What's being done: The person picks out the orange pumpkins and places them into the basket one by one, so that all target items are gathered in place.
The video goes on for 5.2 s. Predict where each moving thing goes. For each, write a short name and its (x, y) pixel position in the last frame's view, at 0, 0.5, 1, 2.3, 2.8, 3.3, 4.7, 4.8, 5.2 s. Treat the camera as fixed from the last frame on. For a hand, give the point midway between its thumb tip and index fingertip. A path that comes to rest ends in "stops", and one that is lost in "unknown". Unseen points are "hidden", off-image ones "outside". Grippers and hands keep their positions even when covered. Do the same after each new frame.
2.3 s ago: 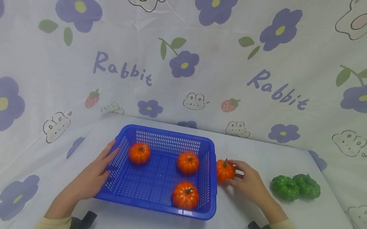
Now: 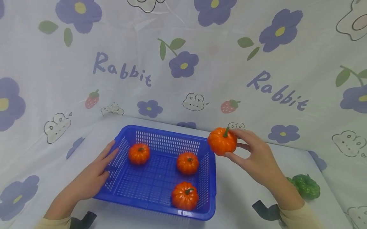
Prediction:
small orange pumpkin: (222, 141) (215, 140) (208, 140) (178, 145) (170, 146) (163, 148) (140, 165) (139, 167) (134, 172)
right hand: (227, 140) (219, 138) (213, 138) (185, 143) (178, 144) (170, 145) (151, 159) (150, 160) (144, 165)

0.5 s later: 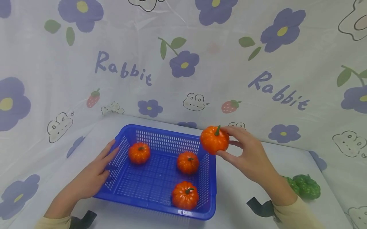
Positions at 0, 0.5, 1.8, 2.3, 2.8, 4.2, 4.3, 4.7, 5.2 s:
small orange pumpkin: (215, 140) (208, 140) (179, 145) (171, 146) (163, 148) (141, 165) (140, 166) (134, 171) (129, 175)
right hand: (219, 138) (214, 138) (185, 143) (178, 144) (171, 145) (151, 159) (150, 160) (145, 164) (140, 168)

